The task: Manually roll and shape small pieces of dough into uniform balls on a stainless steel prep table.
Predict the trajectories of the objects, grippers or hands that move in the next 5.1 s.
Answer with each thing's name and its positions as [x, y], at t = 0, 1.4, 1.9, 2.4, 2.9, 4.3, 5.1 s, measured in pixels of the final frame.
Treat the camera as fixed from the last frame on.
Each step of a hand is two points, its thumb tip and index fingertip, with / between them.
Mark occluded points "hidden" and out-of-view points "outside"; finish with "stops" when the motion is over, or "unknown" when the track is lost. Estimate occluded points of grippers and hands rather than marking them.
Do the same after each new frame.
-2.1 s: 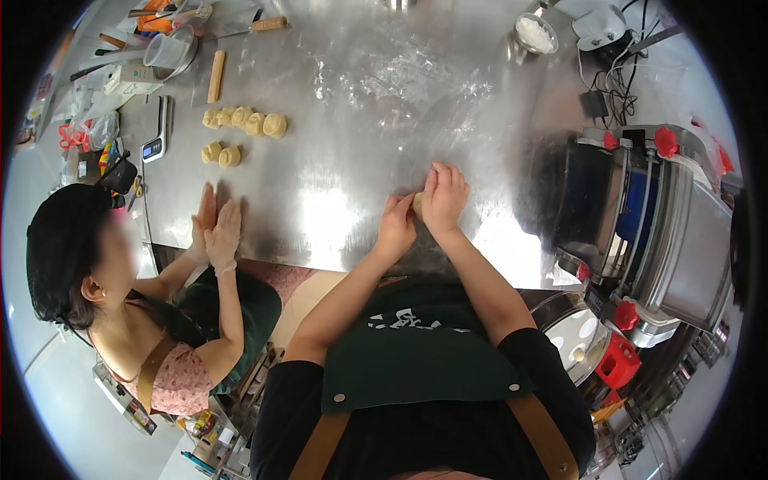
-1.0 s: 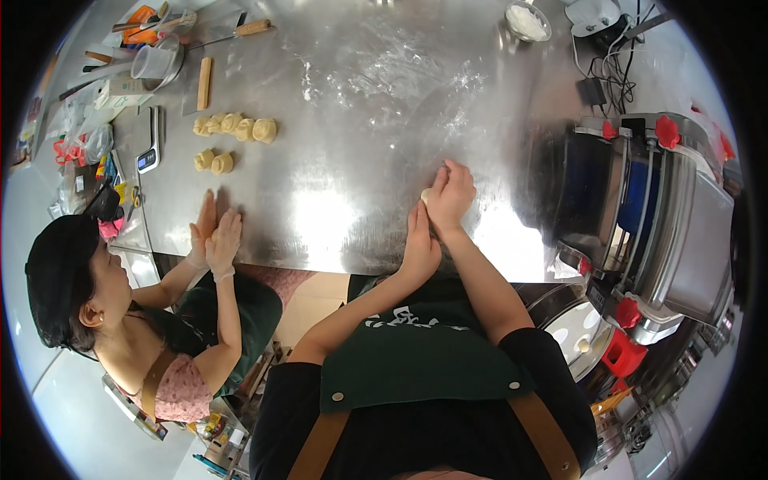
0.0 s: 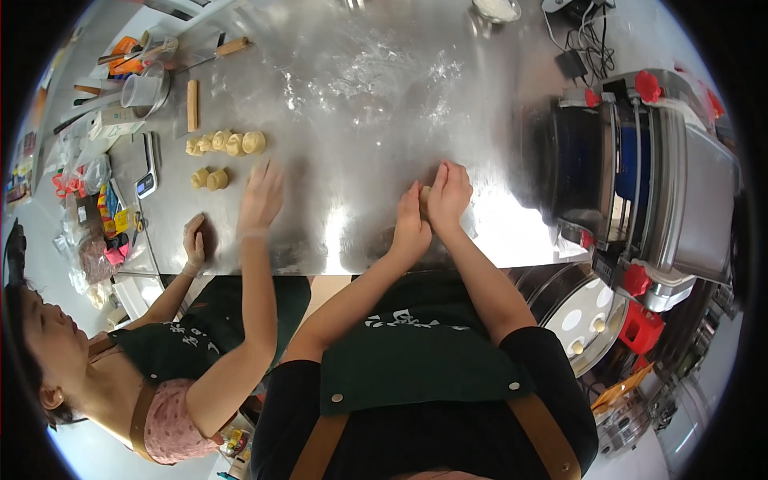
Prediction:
small piece of yellow dough: [425, 196] [431, 201] [427, 207] [430, 211] [434, 217] [430, 208] [437, 211]
left hand: [415, 222]/[415, 184] [425, 235]/[421, 194] [419, 228]/[415, 189] [422, 237]/[419, 197] [422, 243]/[422, 205] [416, 230]/[419, 192] [426, 237]/[435, 199]
right hand: [440, 170]/[441, 162] [454, 175]/[456, 163] [454, 178]/[457, 167] [455, 185]/[456, 174] [455, 196]/[458, 184] [447, 187]/[448, 177] [451, 190]/[450, 181]

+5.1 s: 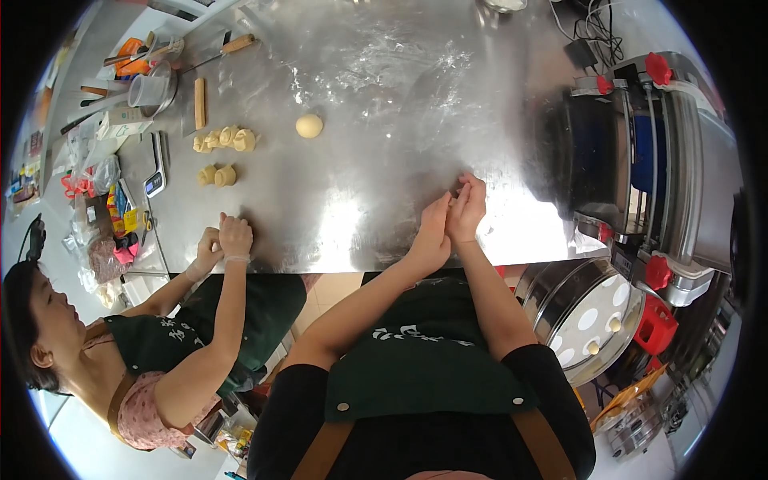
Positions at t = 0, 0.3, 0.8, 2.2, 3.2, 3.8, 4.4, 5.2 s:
small piece of yellow dough: [451, 204] [436, 193] [437, 196] [431, 191] [430, 193] [431, 196] stops
left hand: [440, 232]/[449, 191] [430, 225]/[425, 182] [425, 222]/[427, 182] [425, 209]/[423, 170] [427, 225]/[419, 183] [428, 225]/[422, 184] [127, 268]/[132, 196] [426, 199]/[420, 175]
right hand: [465, 182]/[463, 173] [454, 164]/[454, 155] [454, 168]/[455, 160] [444, 157]/[444, 151] [447, 159]/[446, 153] [447, 163]/[445, 153] [447, 161]/[447, 155] [452, 167]/[451, 159]

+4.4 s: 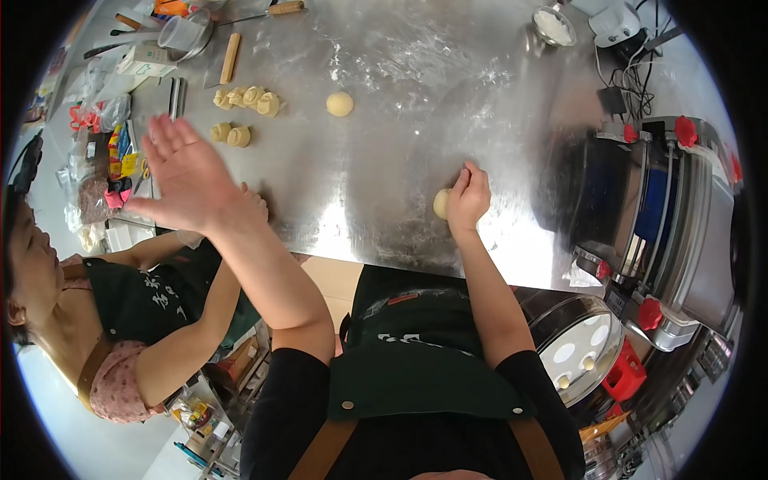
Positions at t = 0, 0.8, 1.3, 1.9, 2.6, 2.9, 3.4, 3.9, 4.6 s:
small piece of yellow dough: [443, 204] [447, 205] [441, 186] [439, 186] [443, 200] [440, 202] [444, 209] [449, 189] [452, 201]
left hand: [120, 206]/[143, 131] [436, 204]/[435, 180] [434, 205]/[425, 174] [427, 203]/[426, 167] [430, 226]/[436, 183] [428, 227]/[431, 185] [429, 234]/[435, 191] [442, 226]/[442, 181] [443, 227]/[446, 186]
right hand: [465, 171]/[467, 166] [469, 179]/[469, 171] [465, 185]/[461, 176] [462, 158]/[462, 150] [462, 172]/[462, 164] [459, 175]/[459, 167] [465, 186]/[465, 177] [473, 162]/[471, 153] [475, 171]/[473, 163]

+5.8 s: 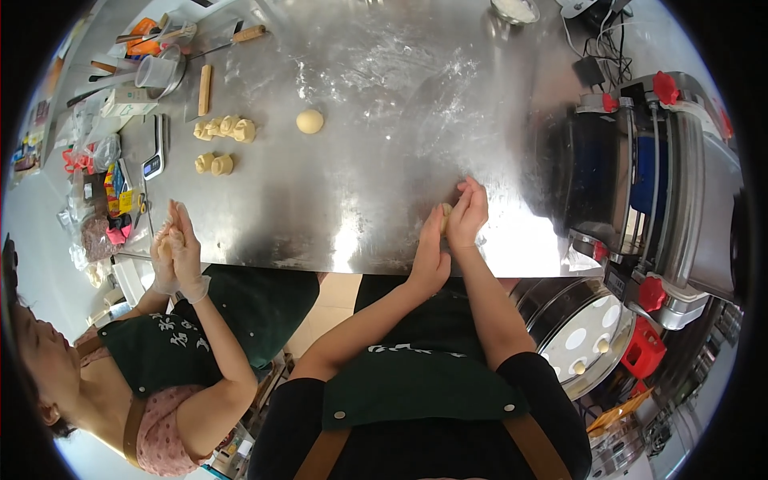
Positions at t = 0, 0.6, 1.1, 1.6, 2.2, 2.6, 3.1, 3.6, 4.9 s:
small piece of yellow dough: [445, 217] [439, 207] [441, 214] [441, 221] [451, 191] [453, 194] [451, 214] [441, 201] [432, 205]
left hand: [437, 252]/[438, 209] [431, 230]/[430, 187] [431, 242]/[429, 200] [432, 247]/[430, 206] [444, 226]/[443, 182] [444, 230]/[442, 188] [436, 243]/[440, 204] [428, 231]/[429, 188] [427, 234]/[426, 193]
right hand: [466, 190]/[465, 178] [462, 184]/[463, 172] [466, 191]/[467, 181] [461, 199]/[463, 186] [468, 164]/[468, 155] [476, 172]/[476, 162] [478, 188]/[479, 178] [467, 173]/[466, 158] [453, 177]/[458, 164]

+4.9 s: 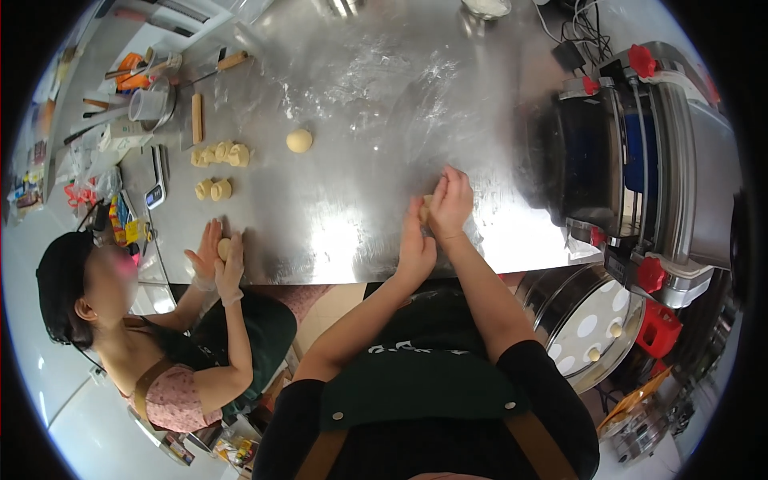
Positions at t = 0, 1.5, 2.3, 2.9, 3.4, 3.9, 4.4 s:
left hand: [424, 237]/[419, 197] [421, 245]/[418, 206] [427, 249]/[415, 209] [432, 250]/[419, 208] [424, 250]/[415, 210] [413, 238]/[397, 198] [417, 245]/[406, 206]
right hand: [444, 179]/[447, 165] [450, 190]/[452, 178] [439, 178]/[437, 170] [447, 184]/[446, 176] [438, 187]/[435, 179] [428, 172]/[426, 163] [434, 182]/[431, 172]

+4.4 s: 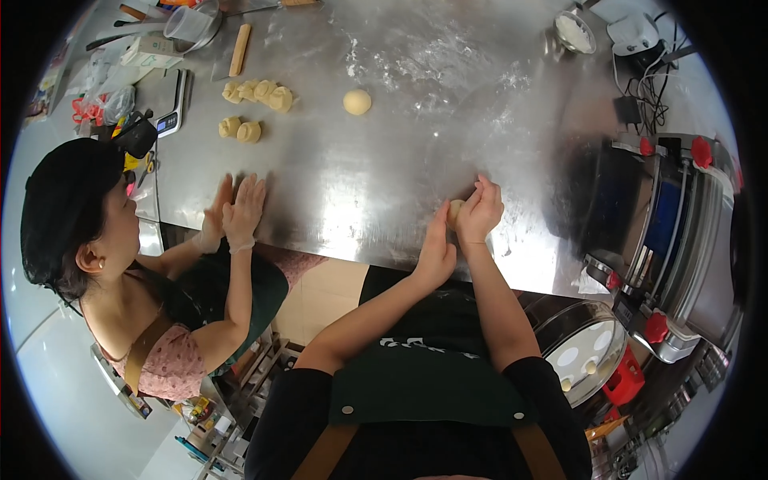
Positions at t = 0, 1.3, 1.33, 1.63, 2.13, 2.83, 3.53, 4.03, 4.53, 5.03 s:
small piece of yellow dough: [455, 212] [454, 210] [454, 212] [456, 219] [461, 199] [463, 209] [460, 220] [469, 210] [472, 217] [469, 224]
left hand: [445, 243]/[446, 201] [444, 234]/[446, 194] [443, 231]/[446, 190] [445, 248]/[448, 206] [449, 230]/[453, 185] [450, 243]/[457, 200] [448, 242]/[454, 201] [456, 244]/[461, 201] [456, 244]/[465, 203] [456, 249]/[462, 208]
right hand: [478, 186]/[477, 175] [479, 179]/[478, 171] [479, 180]/[478, 171] [478, 190]/[477, 181] [482, 168]/[483, 160] [487, 182]/[486, 174] [481, 195]/[483, 185] [493, 184]/[493, 174] [494, 190]/[493, 178] [491, 199]/[492, 188]

